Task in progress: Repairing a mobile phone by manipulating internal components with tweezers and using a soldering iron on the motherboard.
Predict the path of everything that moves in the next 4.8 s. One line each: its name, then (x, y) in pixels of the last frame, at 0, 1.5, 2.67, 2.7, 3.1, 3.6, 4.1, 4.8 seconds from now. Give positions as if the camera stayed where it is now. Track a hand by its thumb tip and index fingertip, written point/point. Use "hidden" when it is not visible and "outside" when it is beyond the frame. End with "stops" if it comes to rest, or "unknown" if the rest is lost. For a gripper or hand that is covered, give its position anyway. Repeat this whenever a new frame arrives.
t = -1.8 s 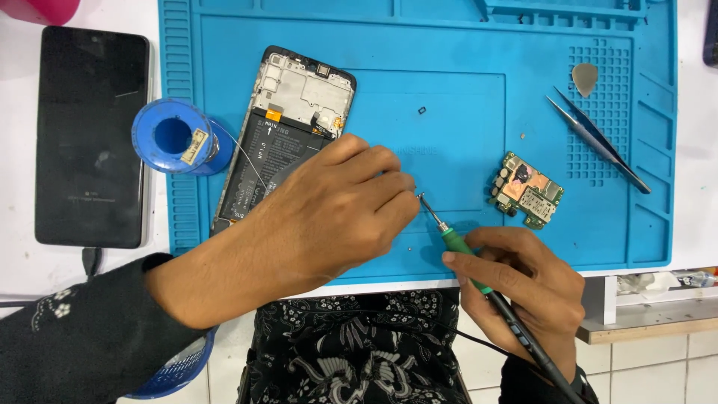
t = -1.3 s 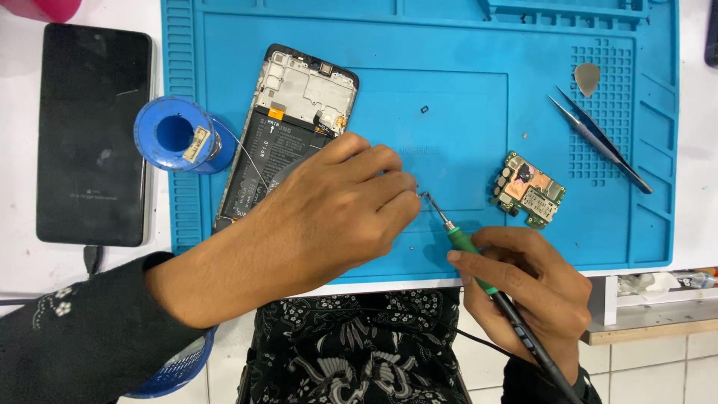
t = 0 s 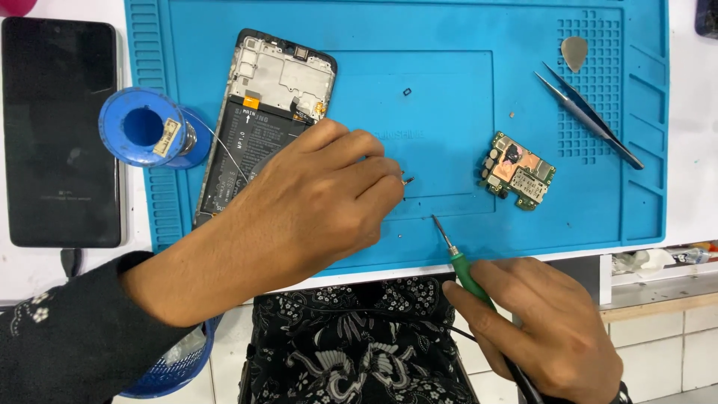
green and black soldering iron: (494, 318) (514, 260) stops
left hand: (363, 181)/(367, 205) (394, 173)/(368, 212) (389, 175)/(366, 217) (389, 175)/(365, 217) (392, 175)/(369, 214) stops
right hand: (465, 305)/(450, 290) (463, 240)/(467, 231) (465, 241)/(463, 235) stops

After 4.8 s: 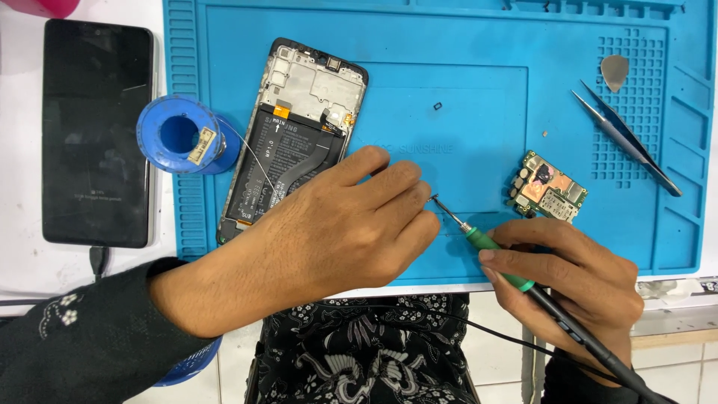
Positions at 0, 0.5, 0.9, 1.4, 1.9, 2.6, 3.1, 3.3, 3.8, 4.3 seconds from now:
green and black soldering iron: (536, 292) (538, 292) (537, 291) (536, 290) (539, 289) (537, 290) (539, 289) (538, 289) (558, 299) (551, 337)
right hand: (484, 262)/(484, 262) (485, 264)/(486, 259) (485, 263)/(485, 255) (485, 263)/(487, 253) (485, 264)/(489, 252) (485, 264)/(486, 252) (483, 262)/(488, 253) (483, 264)/(487, 251) (496, 274)/(509, 257) (496, 304)/(512, 291)

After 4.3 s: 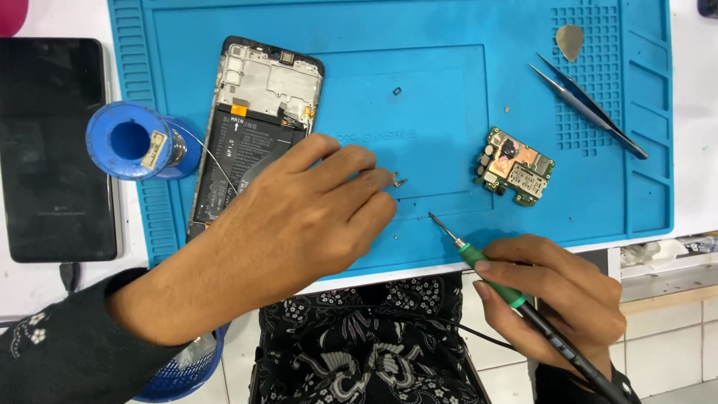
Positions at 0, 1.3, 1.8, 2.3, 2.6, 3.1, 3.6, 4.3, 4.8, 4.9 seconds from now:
green and black soldering iron: (525, 310) (544, 276) (511, 266) (505, 266) (506, 265) (507, 266) (504, 268) stops
left hand: (378, 188)/(359, 213) (357, 181)/(361, 206) (381, 164)/(366, 205) (386, 165)/(363, 209) (387, 164)/(365, 207) (380, 163)/(361, 208) (376, 174)/(357, 212) stops
right hand: (471, 283)/(485, 269) (492, 252)/(504, 233) (457, 247)/(465, 232) (454, 248)/(457, 233) stops

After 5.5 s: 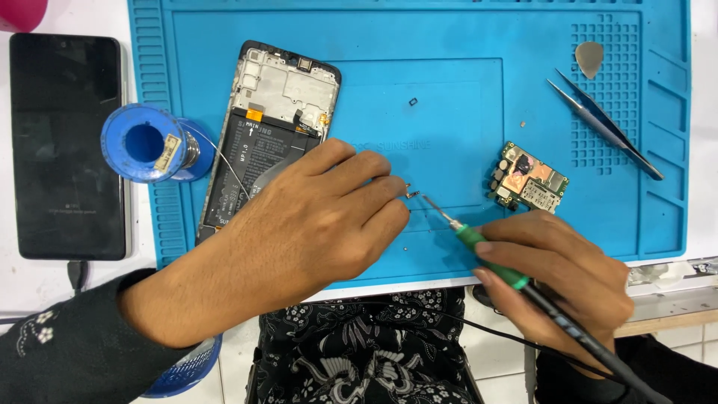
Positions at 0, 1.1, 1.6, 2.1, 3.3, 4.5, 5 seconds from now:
green and black soldering iron: (530, 291) (547, 345) (541, 296) (519, 287) (514, 287) (522, 287) (535, 332)
left hand: (393, 190)/(365, 225) (385, 204)/(375, 223) (376, 179)/(373, 218) (387, 172)/(376, 216) (393, 179)/(381, 212) (391, 180)/(374, 217) (398, 183)/(377, 215)
right hand: (472, 270)/(479, 252) (511, 337)/(496, 306) (482, 267)/(493, 251) (465, 255)/(468, 250) (465, 258)/(461, 253) (469, 260)/(470, 250) (481, 294)/(488, 285)

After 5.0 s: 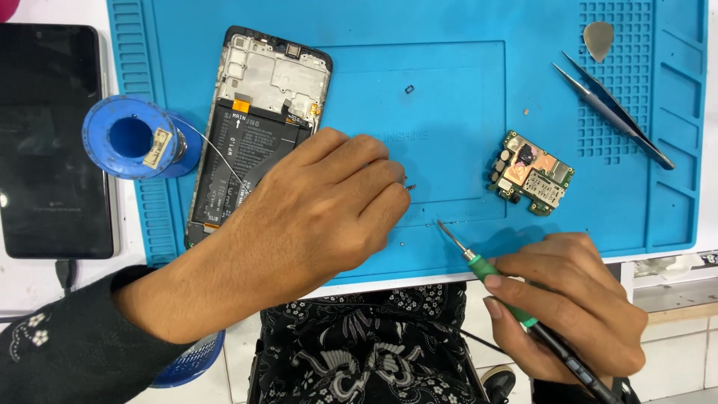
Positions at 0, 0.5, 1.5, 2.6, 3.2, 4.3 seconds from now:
green and black soldering iron: (537, 330) (559, 336) (513, 287) stops
left hand: (395, 175)/(372, 210) (370, 167)/(371, 211) (395, 165)/(374, 211) (384, 188)/(373, 210) (383, 184)/(372, 210) (393, 180)/(359, 230)
right hand: (482, 291)/(489, 281) (498, 294)/(504, 287) (464, 250)/(460, 249) (465, 251)/(460, 250) (464, 251)/(459, 249) (461, 257)/(459, 246)

